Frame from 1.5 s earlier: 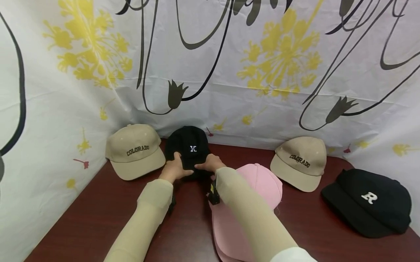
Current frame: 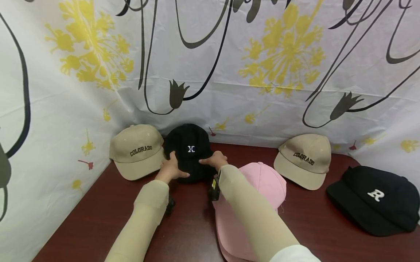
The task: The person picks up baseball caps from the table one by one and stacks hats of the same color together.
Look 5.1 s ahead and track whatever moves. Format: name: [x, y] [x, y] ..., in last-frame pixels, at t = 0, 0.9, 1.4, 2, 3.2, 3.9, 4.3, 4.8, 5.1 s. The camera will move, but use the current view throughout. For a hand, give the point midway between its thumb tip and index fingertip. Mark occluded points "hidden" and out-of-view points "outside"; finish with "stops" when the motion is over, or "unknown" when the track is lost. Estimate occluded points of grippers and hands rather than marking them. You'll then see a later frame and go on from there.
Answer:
black cap with white X logo: [188, 151] [185, 153] [190, 151] [190, 152] [190, 184] [192, 202] [187, 212] [187, 219] [184, 221]
left hand: [184, 162] [180, 158] [180, 156] [175, 157] [166, 183] [166, 201] [164, 211] [163, 222] [161, 225]
right hand: [210, 159] [205, 158] [206, 151] [206, 154] [205, 185] [206, 203] [204, 213] [203, 225] [202, 229]

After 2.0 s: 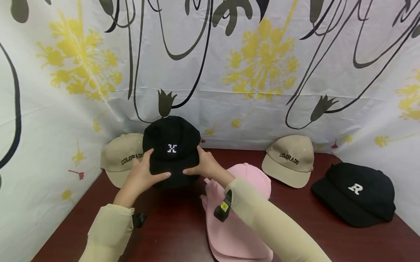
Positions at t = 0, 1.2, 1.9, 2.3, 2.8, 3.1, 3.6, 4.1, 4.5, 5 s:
black cap with white X logo: [171, 151] [168, 177] [169, 192] [166, 203] [168, 210] [166, 213] [164, 216] [164, 217] [165, 216] [171, 214]
left hand: [164, 161] [154, 186] [155, 203] [153, 213] [152, 225] [151, 228] [151, 232] [151, 232] [152, 226] [163, 204]
right hand: [194, 157] [193, 187] [194, 203] [192, 213] [192, 225] [191, 229] [189, 231] [189, 232] [191, 229] [196, 215]

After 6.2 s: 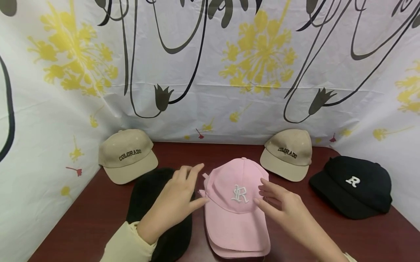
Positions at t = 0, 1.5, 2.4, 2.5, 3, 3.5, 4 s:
left hand: [210, 182] [267, 182] [298, 188] [301, 188] [317, 192] [330, 193] [339, 192]
right hand: [260, 190] [291, 192] [315, 196] [318, 197] [339, 200] [360, 206] [371, 208]

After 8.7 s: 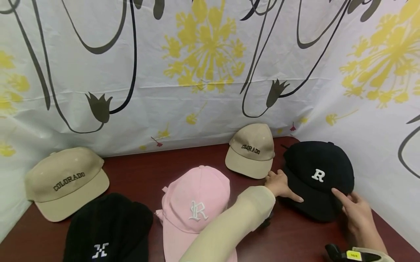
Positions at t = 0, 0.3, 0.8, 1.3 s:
left hand: [296, 188] [297, 187] [295, 186] [291, 178]

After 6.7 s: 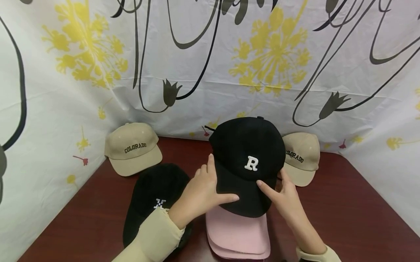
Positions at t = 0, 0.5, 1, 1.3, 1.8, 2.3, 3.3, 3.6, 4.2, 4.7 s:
black cap with white R logo: [248, 164] [240, 163] [230, 163] [223, 163] [214, 164] [200, 166] [172, 179] [167, 182] [164, 197] [163, 202]
left hand: [228, 174] [221, 174] [211, 175] [204, 177] [196, 178] [183, 181] [154, 195] [149, 199] [143, 210] [142, 215]
right hand: [267, 171] [260, 170] [252, 168] [247, 166] [238, 166] [225, 166] [198, 176] [193, 181] [186, 198] [186, 204]

